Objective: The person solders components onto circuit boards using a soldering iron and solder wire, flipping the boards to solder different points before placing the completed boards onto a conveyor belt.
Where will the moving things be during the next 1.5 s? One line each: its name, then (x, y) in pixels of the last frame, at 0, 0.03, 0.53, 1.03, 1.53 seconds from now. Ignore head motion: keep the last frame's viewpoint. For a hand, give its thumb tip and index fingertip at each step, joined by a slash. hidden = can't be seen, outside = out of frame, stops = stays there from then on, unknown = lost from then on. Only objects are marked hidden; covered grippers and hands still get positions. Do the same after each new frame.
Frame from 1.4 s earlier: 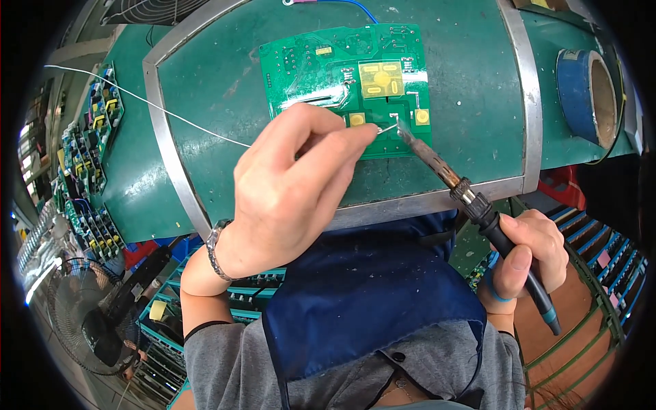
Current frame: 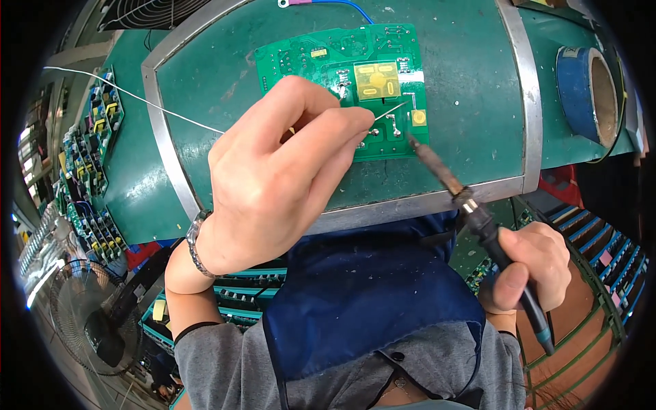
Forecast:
black-handled soldering iron: (482, 223) (488, 221) (489, 181) (501, 217) (484, 231)
silver solder wire: (205, 126) (204, 126) (214, 107) (202, 155) (219, 149)
left hand: (340, 134)/(365, 115) (341, 133)/(366, 114) (351, 127)/(379, 105) (368, 212)/(389, 201) (365, 180)/(381, 168)
right hand: (510, 268)/(514, 229) (516, 266)/(519, 227) (519, 217)/(517, 191) (532, 261)/(527, 226) (516, 268)/(509, 242)

